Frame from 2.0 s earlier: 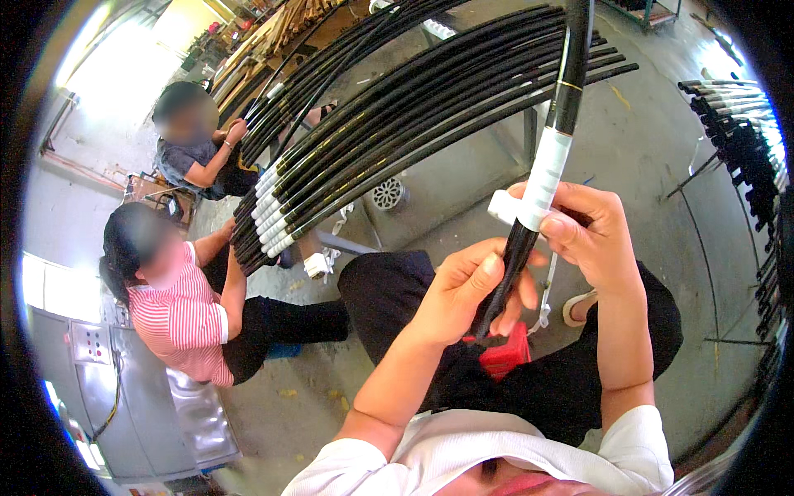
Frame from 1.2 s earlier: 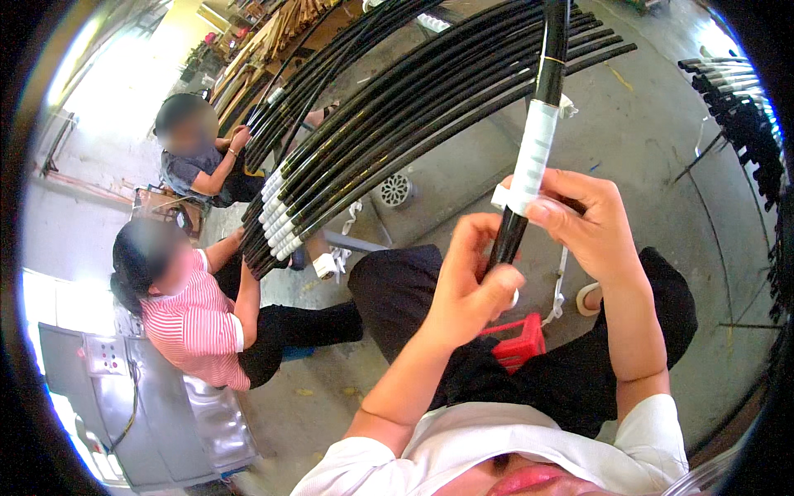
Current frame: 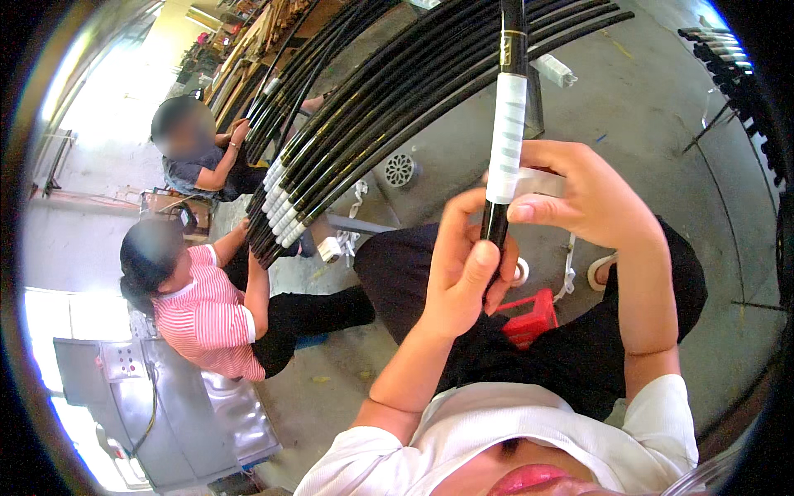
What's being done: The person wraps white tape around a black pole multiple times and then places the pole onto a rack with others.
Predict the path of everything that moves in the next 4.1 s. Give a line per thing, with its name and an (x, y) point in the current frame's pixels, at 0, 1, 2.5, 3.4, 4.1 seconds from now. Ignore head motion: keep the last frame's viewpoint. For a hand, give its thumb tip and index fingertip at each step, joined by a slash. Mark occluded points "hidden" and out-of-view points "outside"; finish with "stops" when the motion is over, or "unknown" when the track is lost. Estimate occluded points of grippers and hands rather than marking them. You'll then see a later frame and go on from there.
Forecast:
black pole with white tape: (509, 122) (531, 100) hidden hidden hidden
white tape roll: (538, 185) (552, 192) (618, 211) hidden (666, 262)
left hand: (480, 231)/(507, 226) (476, 220)/(535, 211) unknown
right hand: (509, 209)/(510, 179) (521, 193)/(508, 172) (590, 204)/(587, 205) (579, 177)/(574, 170) (545, 241)/(541, 228)

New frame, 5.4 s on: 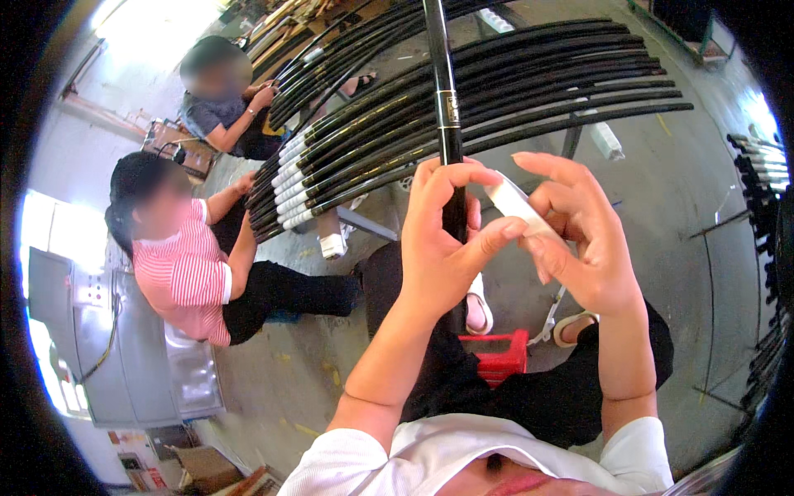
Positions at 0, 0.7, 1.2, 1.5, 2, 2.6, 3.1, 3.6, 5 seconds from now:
black pole with white tape: (449, 124) (459, 144) (507, 188) (526, 195) (553, 204) (558, 209) (561, 210) (559, 211) (533, 209)
white tape roll: (521, 211) (528, 215) (520, 249) (533, 258) (574, 275) (582, 282) (585, 284) (586, 284) (554, 277)
left hand: (523, 222)/(492, 181) (503, 233)/(469, 189) (493, 279)/(475, 220) (511, 294)/(491, 237) (524, 306)/(517, 253) (531, 316)/(521, 261) (530, 322)/(522, 262) (529, 322)/(514, 259) (518, 303)/(509, 260)
right hand: (536, 239)/(528, 163) (544, 232)/(548, 224) (523, 257)/(536, 257) (525, 254)/(543, 261) (551, 259)/(568, 278) (558, 270)/(574, 288) (560, 271)/(578, 290) (557, 273)/(576, 290) (539, 279)/(555, 288)

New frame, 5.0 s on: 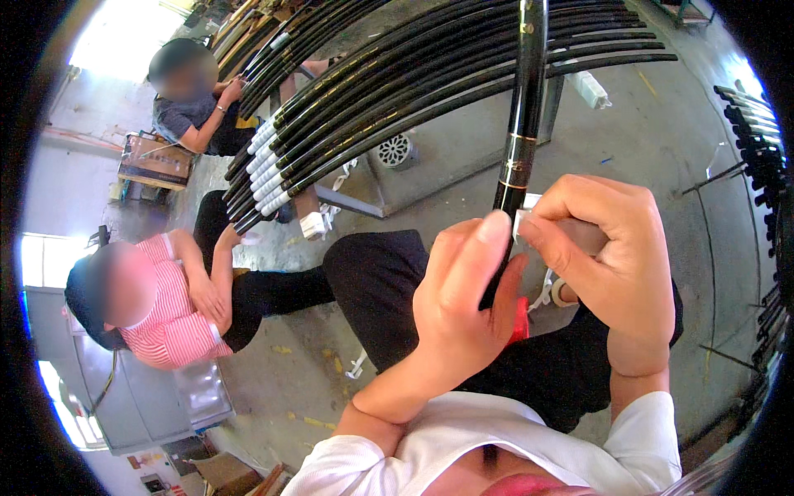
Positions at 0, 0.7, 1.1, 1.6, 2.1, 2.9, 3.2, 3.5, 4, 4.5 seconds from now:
black pole with white tape: (519, 151) (540, 161) (544, 161) (543, 161) (523, 165) (496, 194) (490, 193) (485, 193) (487, 195) (500, 193)
white tape roll: (553, 223) (577, 233) (585, 234) (585, 230) (611, 216) (631, 237) (622, 237) (614, 235) (599, 237) (589, 232)
left hand: (515, 260)/(498, 207) (523, 268)/(508, 212) (526, 270)/(510, 209) (524, 272)/(503, 210) (524, 287)/(481, 209) (493, 293)/(501, 265) (470, 293)/(504, 266) (496, 292)/(493, 257) (488, 294)/(484, 238) (498, 286)/(494, 244)
right hand: (536, 226)/(556, 236) (546, 224)/(562, 244) (552, 222)/(566, 241) (551, 216)/(568, 241) (566, 223)/(580, 216) (599, 232)/(626, 243) (587, 234)/(614, 244) (577, 243)/(601, 243) (563, 254)/(577, 234) (550, 238)/(572, 234)

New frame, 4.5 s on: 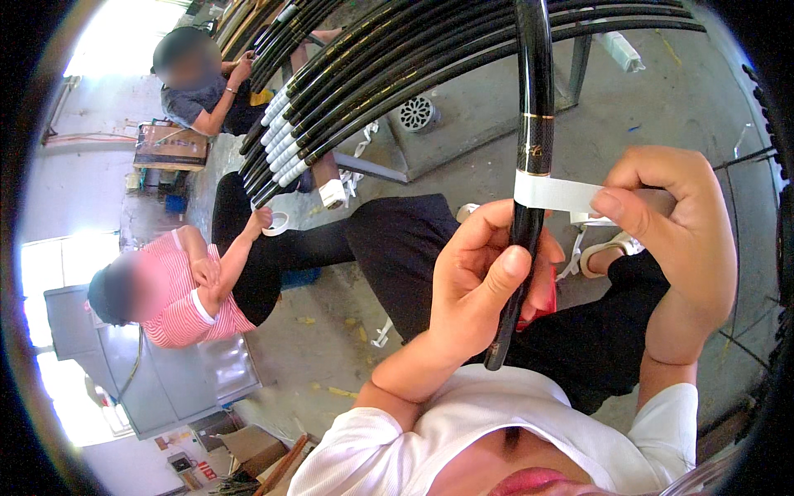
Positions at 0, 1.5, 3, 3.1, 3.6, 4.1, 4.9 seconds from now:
black pole with white tape: (535, 155) (562, 105) (561, 98) (566, 94) (545, 81) (575, 71) (559, 67)
white tape roll: (633, 203) (513, 154) (516, 155) (517, 151) (506, 154) (509, 154) (506, 161)
left hand: (535, 261)/(528, 212) (519, 233)/(510, 188) (526, 229)/(488, 178) (524, 230)/(494, 175) (528, 236)/(496, 193) (523, 227)/(490, 178) (532, 229)/(486, 181)
right hand: (591, 207)/(613, 205) (551, 158)/(521, 128) (554, 169)/(536, 123) (557, 164)/(536, 119) (546, 162)/(534, 129) (547, 167)/(535, 126) (542, 180)/(531, 133)

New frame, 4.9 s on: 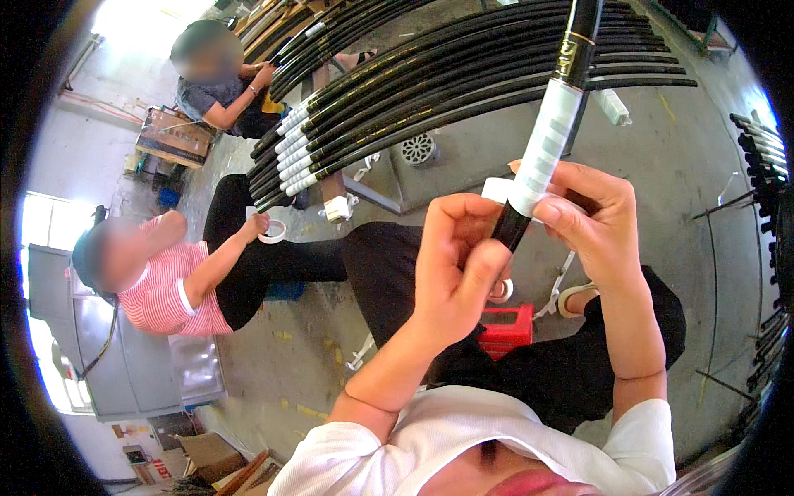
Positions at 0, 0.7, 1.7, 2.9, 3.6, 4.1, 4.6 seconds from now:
black pole with white tape: (555, 122) (535, 135) (530, 152) (555, 183) (385, 101) (421, 92) hidden
white tape roll: (504, 192) (498, 197) (548, 198) (592, 151) (526, 248) (527, 258) (531, 257)
left hand: (521, 247)/(486, 207) (529, 245)/(484, 220) (486, 256)/(484, 244) (500, 258)/(485, 226) (341, 163)/(331, 147) (340, 137)/(334, 123) (343, 130)/(330, 111)
right hand: (532, 210)/(526, 172) (523, 214)/(521, 168) (542, 194)/(543, 200) (632, 121)/(611, 130) (519, 231)/(520, 248) (515, 239)/(519, 254) (518, 244)/(521, 253)

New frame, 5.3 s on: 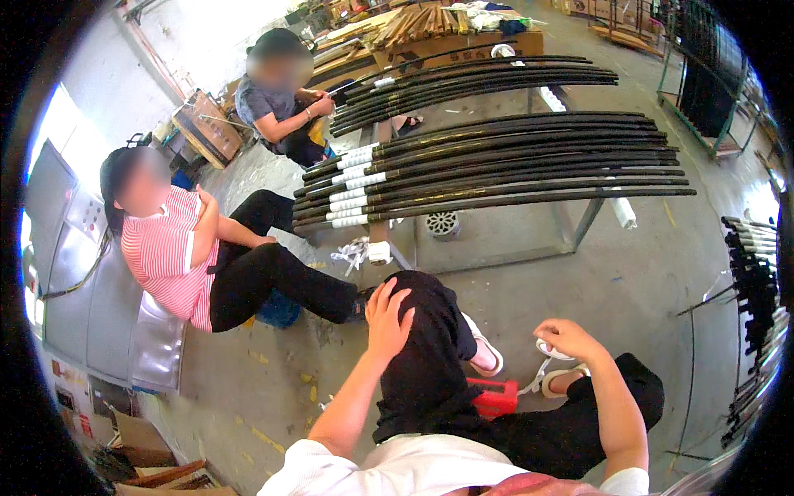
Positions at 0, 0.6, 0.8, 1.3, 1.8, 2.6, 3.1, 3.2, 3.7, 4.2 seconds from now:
black pole with gold bands: hidden hidden hidden (756, 377) hidden hidden hidden hidden hidden (568, 186)
white tape roll: (553, 348) (665, 312) (703, 327) (706, 392) (718, 396) hidden hidden hidden hidden hidden
left hand: (411, 310)/(407, 292) (416, 310)/(411, 290) (400, 310)/(393, 294) (395, 302)/(386, 287) (422, 304)/(418, 285) (408, 309)/(400, 292) (412, 310)/(403, 292) (411, 310)/(403, 292) (497, 304)/(501, 287) (576, 235)/(567, 207)
right hand: (538, 335)/(537, 335) (696, 300)/(687, 283) (736, 318)/(723, 308) (735, 394)/(725, 387) (732, 389)/(744, 392) (639, 311)/(652, 301) (659, 309)/(667, 303) (675, 313)/(681, 309) (739, 326)/(739, 322) (490, 308)/(500, 278)

